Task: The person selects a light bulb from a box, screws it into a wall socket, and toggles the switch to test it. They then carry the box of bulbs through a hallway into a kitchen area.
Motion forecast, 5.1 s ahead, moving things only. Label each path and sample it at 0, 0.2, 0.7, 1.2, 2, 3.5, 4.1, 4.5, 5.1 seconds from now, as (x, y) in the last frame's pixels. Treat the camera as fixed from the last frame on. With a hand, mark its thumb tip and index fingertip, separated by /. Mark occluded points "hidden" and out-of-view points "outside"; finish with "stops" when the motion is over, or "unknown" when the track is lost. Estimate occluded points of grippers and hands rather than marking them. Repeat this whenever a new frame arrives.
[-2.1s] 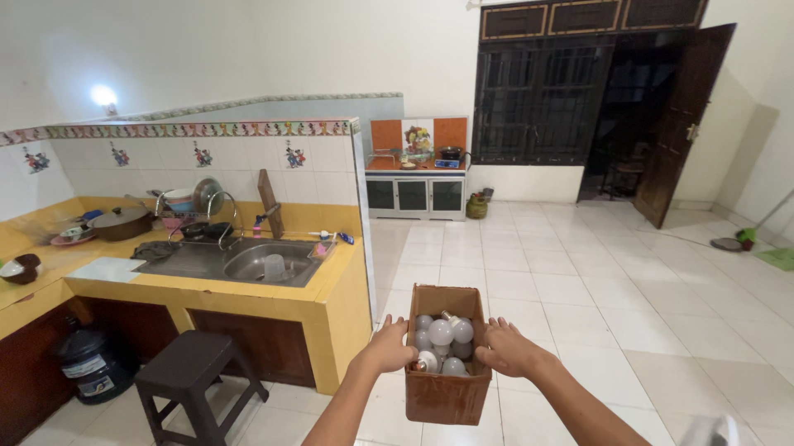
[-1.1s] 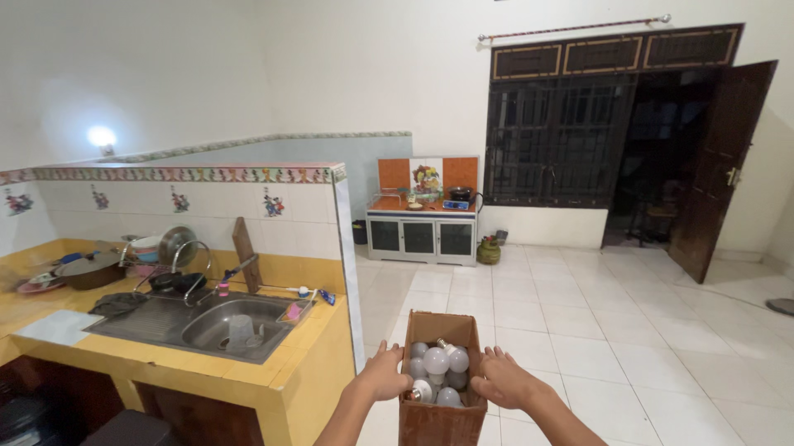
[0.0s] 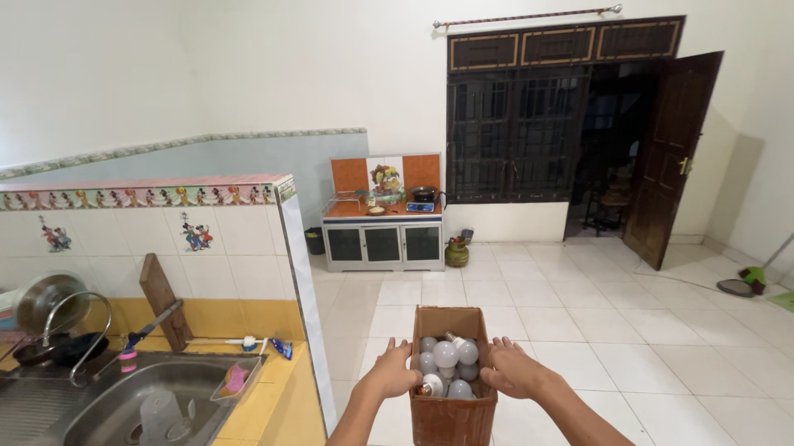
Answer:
brown cardboard box of light bulbs: (453, 375) (451, 368) (454, 330) (453, 323) (436, 294) (412, 254) (405, 245) (399, 235) (389, 234)
left hand: (415, 380)/(416, 343) (418, 370)/(417, 339) (426, 332)/(415, 305) (427, 328)/(419, 306) (411, 293)/(406, 275) (392, 255)/(386, 242) (386, 247)/(374, 233) (381, 238)/(368, 226) (372, 238)/(357, 227)
right hand: (496, 374)/(508, 376) (491, 364)/(502, 365) (485, 325)/(491, 324) (491, 322)/(495, 324) (465, 289)/(467, 274) (435, 249)/(434, 235) (427, 237)/(426, 227) (421, 226)/(420, 221) (410, 225)/(404, 216)

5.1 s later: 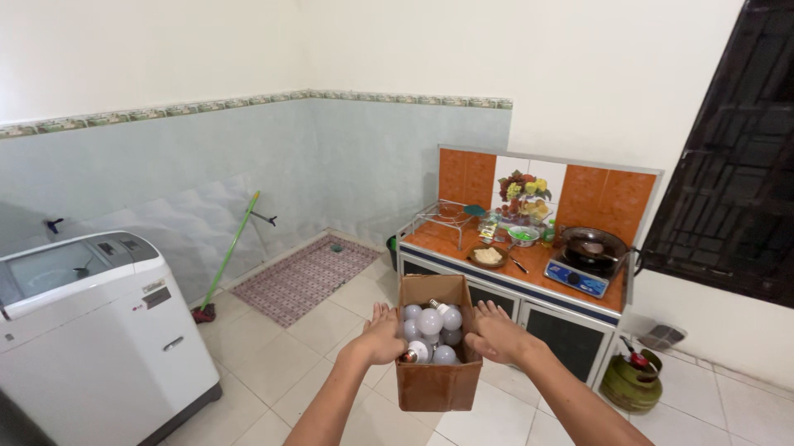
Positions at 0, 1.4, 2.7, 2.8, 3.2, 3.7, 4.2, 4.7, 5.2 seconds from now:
brown cardboard box of light bulbs: (438, 343) (306, 323) (223, 293) (215, 289) (198, 256) (182, 222) (136, 234) (124, 267) (97, 308)
left hand: (399, 345)/(390, 307) (270, 334)/(255, 301) (185, 308)/(176, 277) (178, 303)/(168, 272) (162, 265)/(151, 240) (149, 232)/(132, 213) (104, 248)/(72, 231) (92, 282)/(52, 269) (61, 333)/(7, 327)
right hand: (482, 341)/(482, 308) (343, 307)/(341, 280) (260, 281)/(262, 257) (254, 278)/(258, 254) (232, 244)/(238, 227) (208, 210)/(207, 197) (171, 220)/(187, 223) (173, 247)/(177, 245) (141, 278)/(147, 276)

